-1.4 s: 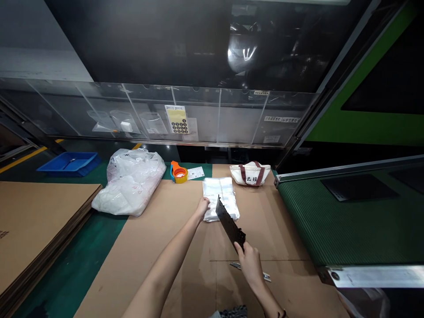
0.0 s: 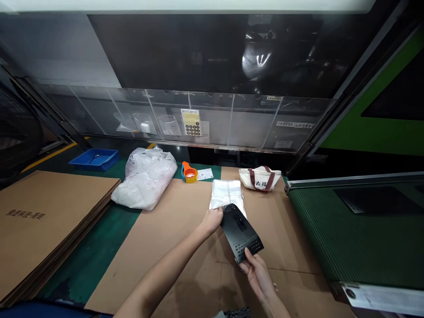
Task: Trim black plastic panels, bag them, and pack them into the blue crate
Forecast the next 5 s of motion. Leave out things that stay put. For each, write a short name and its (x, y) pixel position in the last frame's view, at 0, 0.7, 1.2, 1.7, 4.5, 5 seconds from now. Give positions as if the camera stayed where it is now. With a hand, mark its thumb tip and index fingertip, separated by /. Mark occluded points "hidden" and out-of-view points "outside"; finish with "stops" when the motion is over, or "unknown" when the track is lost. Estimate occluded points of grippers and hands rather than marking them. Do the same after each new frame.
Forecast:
black plastic panel: (240, 232) (230, 242) (239, 232) (243, 217) (149, 252) (149, 252)
black plastic panel: (376, 200) (376, 200) hidden hidden (203, 274) (214, 277)
silver utility knife: (251, 274) (251, 274) (251, 274) (251, 274) (250, 278) (270, 245)
clear plastic bag: (227, 209) (217, 217) (227, 217) (241, 216) (148, 255) (148, 255)
left hand: (224, 217)/(222, 211) (225, 213)/(225, 206) (237, 229)/(238, 218) (235, 248)/(239, 228) (201, 229)/(206, 234) (213, 251)/(209, 260)
right hand: (247, 249)/(245, 251) (239, 259)/(242, 259) (243, 252)/(244, 249) (240, 241)/(240, 237) (256, 281)/(253, 269) (278, 254)/(261, 236)

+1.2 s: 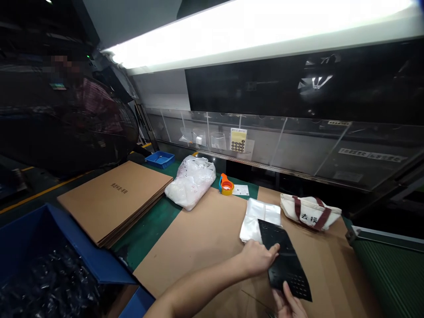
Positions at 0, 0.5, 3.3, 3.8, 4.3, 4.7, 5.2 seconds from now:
black plastic panel: (284, 259) (295, 242) (205, 241) stops
black plastic panel: hidden hidden (264, 281) (272, 289) (271, 299) (274, 299) (274, 294)
silver utility knife: outside outside outside (332, 283) (302, 268) (303, 278) (300, 264)
clear plastic bag: (274, 237) (296, 239) (209, 241) stops
left hand: (277, 257)/(278, 245) (275, 275)/(283, 256) (243, 239)/(248, 246) (256, 265)/(252, 272) (257, 269)/(255, 275) (254, 268)/(250, 279) (252, 264)/(251, 276)
right hand: (282, 286)/(282, 285) (281, 271)/(279, 267) outside/(290, 317) (340, 303)/(314, 273) (333, 298)/(306, 260) (336, 313)/(305, 268) (332, 298)/(305, 259)

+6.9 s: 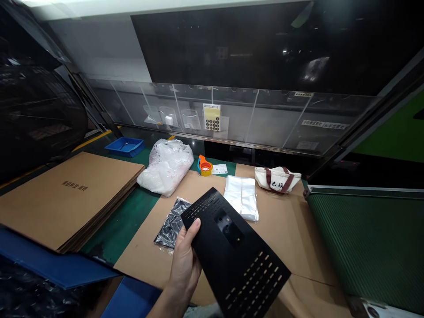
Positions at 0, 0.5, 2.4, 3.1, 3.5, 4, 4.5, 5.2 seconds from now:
black plastic panel: (233, 250) (236, 233) (262, 247) (246, 241) (271, 231) (280, 231) (271, 228) (257, 226)
left hand: (202, 220)/(200, 211) (213, 233)/(205, 216) (232, 288)/(197, 208) (208, 226)/(204, 201) (226, 211)/(227, 202) (232, 215)/(235, 211) (234, 217)/(234, 214) (237, 207)/(235, 204)

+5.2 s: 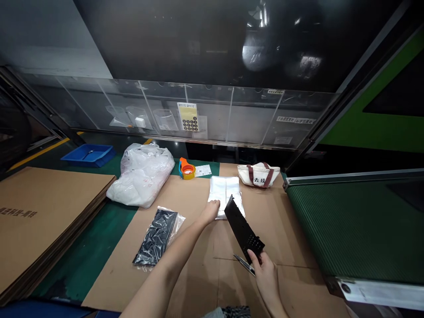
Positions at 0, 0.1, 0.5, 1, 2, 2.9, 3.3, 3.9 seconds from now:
black plastic panel: (242, 230) (243, 229) (244, 228) (236, 228) (231, 227) (237, 246) (241, 236) (242, 236)
clear plastic bag: hidden hidden hidden (223, 204) (221, 206) (221, 220) (225, 213) (228, 214)
left hand: (222, 211)/(220, 207) (223, 212)/(222, 207) (222, 209)/(220, 207) (221, 208)/(219, 206) (215, 197)/(215, 197) (221, 211)/(222, 205) (227, 218)/(230, 210) (233, 227)/(237, 215)
right hand: (251, 251)/(250, 251) (251, 250)/(250, 250) (252, 250)/(251, 251) (245, 247)/(243, 247) (240, 246)/(240, 244) (252, 260)/(250, 261) (251, 257)/(250, 259) (244, 264)/(247, 264)

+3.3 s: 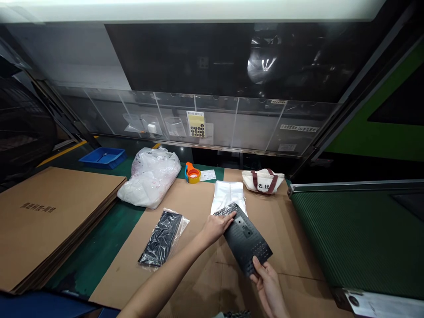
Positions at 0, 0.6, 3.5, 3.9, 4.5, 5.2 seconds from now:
black plastic panel: (244, 238) (246, 236) (159, 239) stops
black plastic panel: hidden hidden outside outside (248, 249) (263, 249)
clear plastic bag: (229, 215) (233, 214) (161, 238) stops
left hand: (231, 220)/(234, 213) (237, 229)/(240, 217) unknown
right hand: (253, 259)/(252, 261) (247, 264)/(250, 266) outside (403, 216)/(401, 217) (314, 245)/(286, 240) (334, 258)/(288, 247)

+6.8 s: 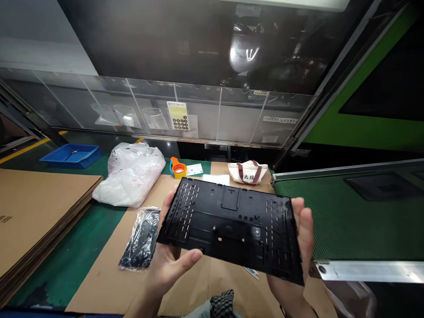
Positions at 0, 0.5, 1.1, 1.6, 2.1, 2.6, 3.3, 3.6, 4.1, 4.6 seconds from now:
black plastic panel: (231, 225) (250, 207) (256, 221) (243, 221) (227, 224) (225, 220) (231, 223) (227, 222) (204, 225) (213, 209)
clear plastic bag: hidden hidden hidden hidden (214, 201) (213, 200) (216, 204) (216, 204) (194, 211) (209, 205)
left hand: (198, 242)/(164, 200) (203, 200)/(207, 192) (209, 214)/(209, 211) (214, 207)/(212, 205) (213, 201)/(212, 201) (212, 194)/(211, 194) (211, 203)/(212, 204) (215, 210)/(219, 203) (208, 213)/(214, 195) (215, 236)/(215, 214)
right hand: (267, 242)/(307, 215) (258, 226)/(259, 225) (258, 239)/(259, 246) (249, 240)/(249, 243) (233, 238)/(232, 241) (232, 233)/(232, 235) (241, 234)/(239, 233) (232, 234)/(232, 233) (212, 243)/(217, 246) (216, 233)/(213, 233)

